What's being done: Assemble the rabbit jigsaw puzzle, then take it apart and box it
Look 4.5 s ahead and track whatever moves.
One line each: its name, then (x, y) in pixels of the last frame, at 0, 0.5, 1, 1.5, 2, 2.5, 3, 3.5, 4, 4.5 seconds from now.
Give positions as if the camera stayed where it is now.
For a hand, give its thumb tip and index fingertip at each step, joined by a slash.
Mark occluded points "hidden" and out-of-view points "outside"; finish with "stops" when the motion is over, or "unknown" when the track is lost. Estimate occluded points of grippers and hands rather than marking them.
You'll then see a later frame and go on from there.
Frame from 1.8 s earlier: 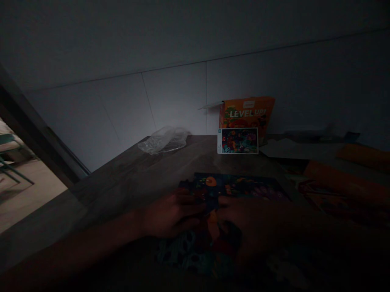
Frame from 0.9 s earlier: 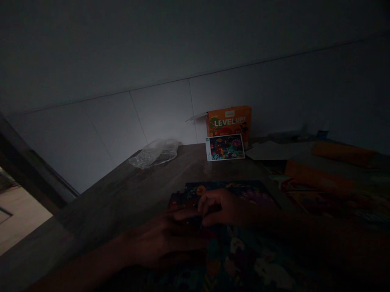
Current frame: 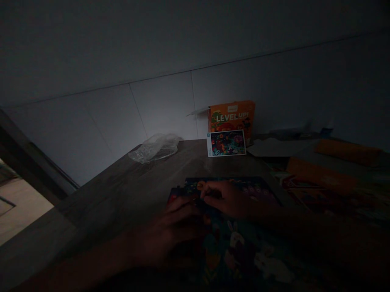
left hand: (194, 261)/(210, 229) (177, 258)/(199, 233) (153, 248)/(175, 227) (153, 248)/(174, 225) (159, 242)/(174, 221) (165, 239)/(173, 223) (166, 240)/(177, 228) (166, 239)/(177, 230) (163, 235)/(174, 230) (181, 237)/(187, 219)
right hand: (205, 199)/(202, 201) (206, 201)/(202, 204) (205, 203)/(202, 206) (205, 203)/(202, 206) (205, 203)/(202, 206) (205, 203)/(202, 207) (205, 204)/(202, 208) (206, 205)/(202, 209) (206, 205)/(202, 209) (205, 213)/(202, 213)

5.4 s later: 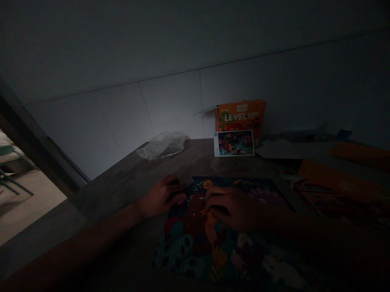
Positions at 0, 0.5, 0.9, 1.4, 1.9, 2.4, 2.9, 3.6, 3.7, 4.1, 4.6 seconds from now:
left hand: (185, 195)/(186, 192) (178, 199)/(187, 202) (182, 194)/(189, 183) (181, 191)/(187, 184) (184, 194)/(189, 182) (184, 196)/(192, 184) (185, 194)/(192, 184) (182, 192)/(189, 183) (183, 191)/(187, 180) (182, 191)/(188, 184) (182, 191)/(188, 183)

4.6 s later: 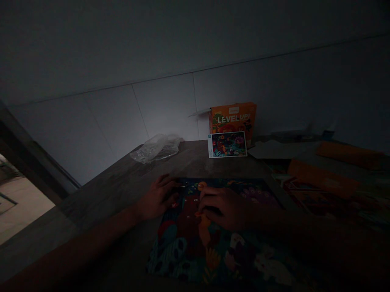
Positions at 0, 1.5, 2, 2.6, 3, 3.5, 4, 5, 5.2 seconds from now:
orange cardboard box with hinged lid: (322, 165) (322, 165) (322, 165) (322, 165) (322, 165) (322, 165) (340, 173) (251, 158) (238, 156)
left hand: (176, 194)/(182, 186) (176, 193)/(186, 185) (178, 194)/(187, 187) (178, 198)/(186, 185) (181, 208)/(190, 190) (181, 215)/(190, 194) (178, 206)/(187, 190) (182, 208)/(191, 191) (182, 208)/(190, 191)
right hand: (206, 211)/(200, 214) (206, 212)/(200, 214) (207, 212)/(201, 214) (206, 210)/(201, 213) (223, 196)/(223, 195) (348, 191)/(336, 185) (337, 198)/(331, 198) unknown

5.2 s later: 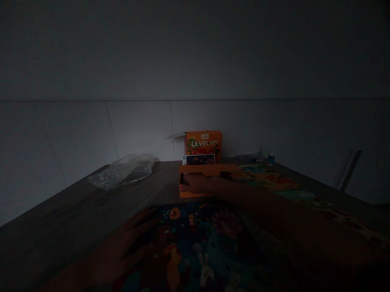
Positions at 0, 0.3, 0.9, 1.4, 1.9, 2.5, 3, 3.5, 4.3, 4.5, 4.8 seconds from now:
left hand: (149, 245)/(160, 220) (150, 245)/(162, 220) (149, 240)/(157, 215) (156, 227)/(160, 220) (149, 215)/(150, 215) (156, 216)/(151, 209) (163, 213)/(164, 209) (166, 217)/(159, 211) (165, 207)/(159, 209) (166, 213)/(164, 211) (170, 220)/(173, 218)
right hand: (183, 189)/(189, 184) (201, 156)/(201, 150) (203, 196)/(203, 196) (210, 211)/(213, 201) (185, 211)/(186, 207) (186, 212)/(184, 209) (186, 211)/(184, 209) (180, 215)/(183, 211) (178, 228)/(168, 227) (174, 223)/(182, 208) (179, 221)/(184, 207)

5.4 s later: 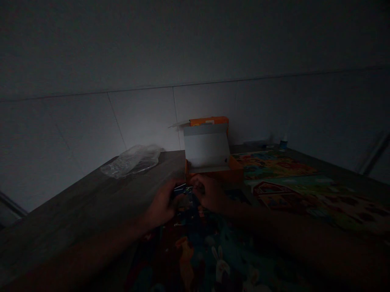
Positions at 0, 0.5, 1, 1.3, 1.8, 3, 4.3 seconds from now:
stack of dark blue puzzle pieces: (183, 190) (188, 191) (187, 186) (187, 190) (189, 196) stops
left hand: (184, 196)/(186, 189) (185, 194)/(186, 195) (182, 188)/(182, 193) (187, 198)/(188, 195) (189, 199)/(189, 203) (194, 209)/(193, 202) (192, 201)/(191, 202)
right hand: (196, 193)/(191, 187) (199, 195)/(194, 192) (193, 189)/(194, 187) (198, 190)/(193, 183) (224, 214)/(215, 199) (202, 197)/(202, 199) unknown

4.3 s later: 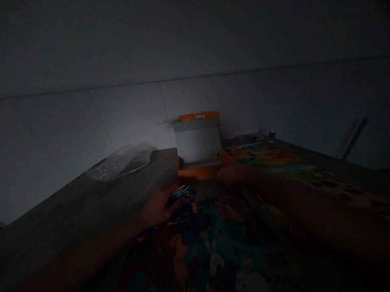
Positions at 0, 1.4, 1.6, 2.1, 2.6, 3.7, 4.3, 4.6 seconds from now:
dark blue and purple puzzle pieces: hidden hidden (228, 187) (224, 184) (223, 191) (212, 199) (211, 185) (201, 193)

